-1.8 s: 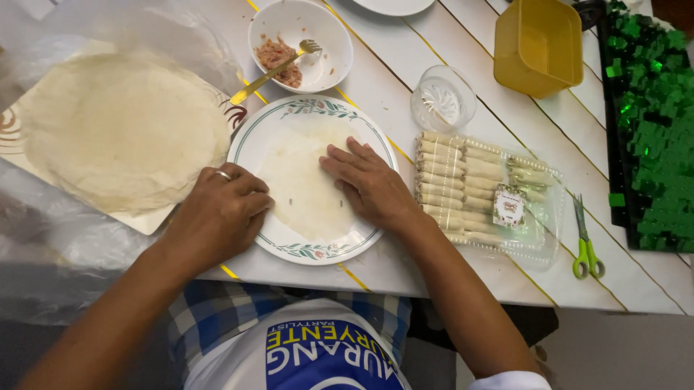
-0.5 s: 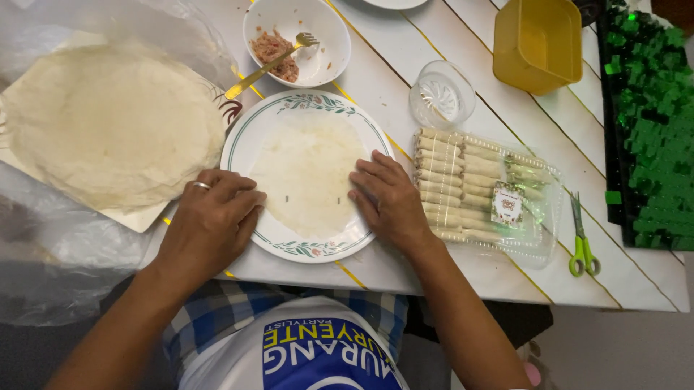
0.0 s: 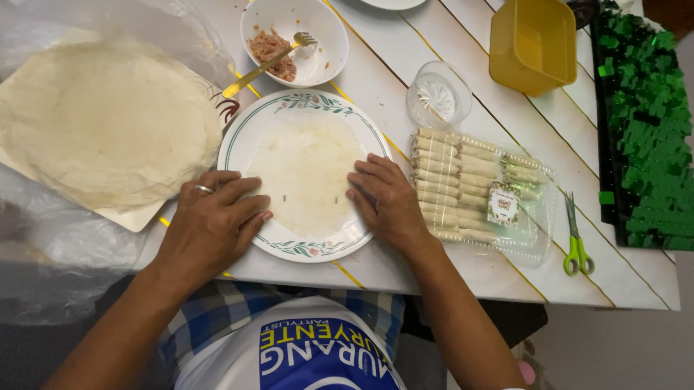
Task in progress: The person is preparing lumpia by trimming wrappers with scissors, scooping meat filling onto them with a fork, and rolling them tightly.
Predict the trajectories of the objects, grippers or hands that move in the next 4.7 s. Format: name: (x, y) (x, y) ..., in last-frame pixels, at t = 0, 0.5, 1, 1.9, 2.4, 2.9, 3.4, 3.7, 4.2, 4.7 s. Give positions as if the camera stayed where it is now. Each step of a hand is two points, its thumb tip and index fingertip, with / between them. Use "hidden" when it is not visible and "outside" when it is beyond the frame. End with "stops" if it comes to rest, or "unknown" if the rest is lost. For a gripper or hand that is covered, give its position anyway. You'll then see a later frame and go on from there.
gold fork: (268, 65) (268, 65) (268, 65) (268, 65) (275, 60) (304, 80) (304, 34) (318, 38) (314, 51) (317, 44)
left hand: (264, 212)/(266, 206) (270, 221)/(268, 207) (272, 221)/(270, 206) (221, 131)/(212, 114) (238, 84)/(238, 76) (266, 124)/(280, 112) (269, 174)/(262, 141) (219, 209)/(214, 193) (218, 227)/(209, 207) (214, 227)/(202, 210)
right hand: (349, 190)/(350, 177) (345, 187)/(337, 176) (351, 180)/(344, 169) (362, 187)/(356, 168) (331, 195)/(326, 175) (292, 105)/(295, 94) (317, 87)/(310, 74) (341, 77)/(333, 54) (338, 78)/(331, 66) (350, 72)/(337, 57)

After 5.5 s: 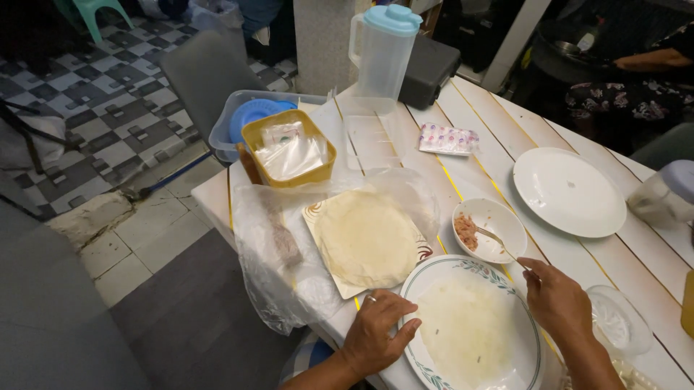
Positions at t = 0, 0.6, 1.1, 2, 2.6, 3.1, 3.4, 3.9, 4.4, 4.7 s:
gold fork: (505, 249) (511, 249) (510, 250) (505, 249) (514, 248) (511, 256) (517, 255) (524, 273) (506, 342) (505, 342)
portion of meat filling: hidden hidden hidden hidden hidden hidden (479, 246) (486, 262) (461, 338) (458, 340)
left hand: (418, 321)/(415, 308) (419, 320)/(415, 309) (420, 320)/(416, 308) (422, 319)/(422, 305) (421, 320)/(420, 306) (422, 320)/(421, 305) (420, 321)/(420, 305) (417, 306)/(419, 296) (461, 331)/(471, 315) (464, 340)/(464, 332)
right hand: (534, 276)/(520, 264) (536, 273)/(524, 260) (530, 274)/(523, 263) (528, 266)/(513, 255) (541, 264)/(526, 253) (538, 265)/(517, 258) (553, 270)/(528, 263) (565, 296)/(545, 284) (542, 357)/(528, 354) (541, 358)/(527, 357)

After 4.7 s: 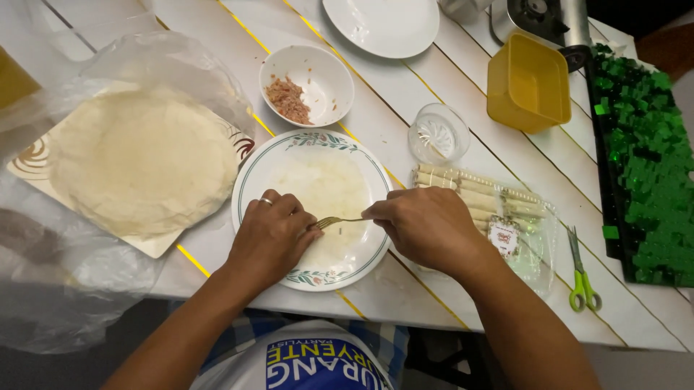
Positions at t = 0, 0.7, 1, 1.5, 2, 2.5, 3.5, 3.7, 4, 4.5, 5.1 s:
gold fork: (345, 220) (352, 220) (360, 217) (367, 145) (324, 103) (334, 116) (325, 118) (325, 115) (326, 115) (330, 113) (332, 114)
left hand: (313, 231)/(312, 222) (306, 237)/(307, 226) (305, 235)/(306, 228) (297, 235)/(295, 215) (294, 229)/(290, 214) (305, 233)/(291, 213) (271, 170)/(266, 151) (272, 171)/(269, 152) (269, 162)/(266, 147) (278, 137)/(273, 118) (273, 130)/(270, 110)
right hand: (381, 218)/(371, 222) (394, 223)/(381, 222) (401, 221)/(388, 218) (403, 160)/(395, 153) (346, 110)/(336, 106) (365, 112)/(347, 119) (362, 120)/(347, 122) (364, 115)/(344, 121) (361, 113)/(345, 118) (365, 112)/(348, 116) (361, 115)/(353, 120)

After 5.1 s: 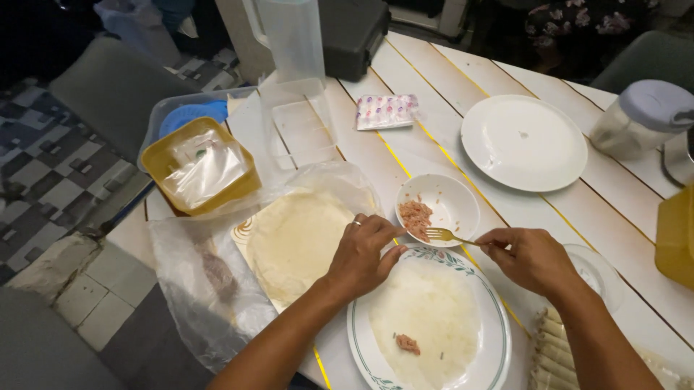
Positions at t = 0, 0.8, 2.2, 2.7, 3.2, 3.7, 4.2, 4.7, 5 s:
gold fork: (458, 239) (454, 239) (452, 233) (442, 235) (457, 235) (460, 236) (458, 246) (458, 251) (453, 254)
left hand: (403, 247)/(404, 232) (395, 246)/(396, 232) (398, 240)/(408, 228) (399, 240)/(408, 225) (400, 237)/(400, 200) outside (138, 63)/(127, 18) outside outside
right hand: (487, 248)/(478, 248) (486, 249)/(476, 248) (480, 240)/(476, 233) (470, 245)/(463, 247) (485, 251)/(474, 252) (491, 253)/(479, 250) (482, 262)/(477, 263) (483, 270)/(476, 266) (479, 273)/(470, 272)

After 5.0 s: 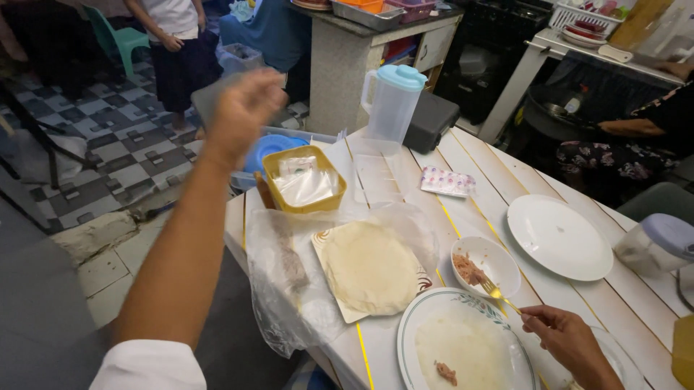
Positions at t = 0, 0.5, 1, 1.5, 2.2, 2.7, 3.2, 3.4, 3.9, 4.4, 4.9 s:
gold fork: (503, 298) (503, 300) (518, 326) outside outside outside outside outside outside outside outside
portion of meat filling: hidden (480, 280) (488, 306) (476, 372) (477, 382) (471, 375) (469, 376) (469, 376) (476, 373) (471, 375) (465, 369)
left hand: (280, 94)/(284, 77) (367, 235)/(371, 211) (405, 279)/(412, 259) (453, 346)/(466, 335) (472, 381)/(475, 379) (469, 371)/(473, 366) (465, 373)/(468, 375) (464, 371)/(465, 375) (478, 374)/(483, 370) (466, 365)/(469, 365) (464, 356)/(467, 352)
right hand: (525, 317)/(515, 317) (528, 321)/(524, 322) (547, 350)/(537, 342) outside outside outside outside outside outside outside outside

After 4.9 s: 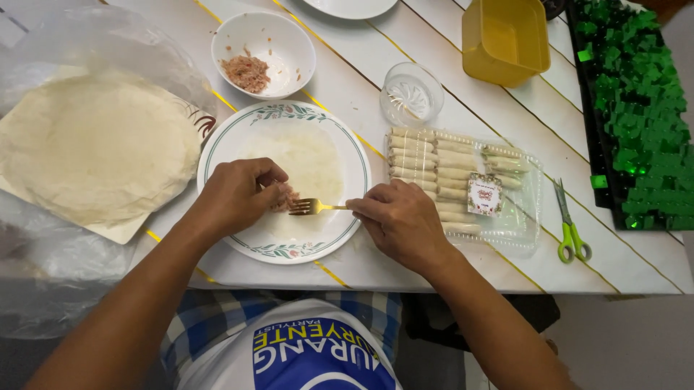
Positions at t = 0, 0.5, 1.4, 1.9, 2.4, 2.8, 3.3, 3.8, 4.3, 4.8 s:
gold fork: (327, 207) (337, 209) (340, 209) (346, 208) (337, 218) (341, 216) (345, 220) (347, 203) (340, 126) (307, 82)
left hand: (279, 188)/(283, 181) (291, 202)/(294, 187) (298, 203)/(299, 203) (294, 196)/(295, 195) (289, 198)/(290, 197) (278, 187)/(283, 182) (257, 130)/(263, 121) (261, 57)/(255, 45) (243, 67)/(247, 62) (211, 102)/(244, 94)
right hand: (358, 209)/(350, 206) (369, 211)/(360, 207) (372, 210)/(364, 208) (379, 211)/(373, 208) (368, 219)/(360, 215) (375, 219)/(368, 217) (377, 225)/(371, 223) (377, 216)/(372, 207) (367, 143)/(363, 133) (332, 97)/(328, 89)

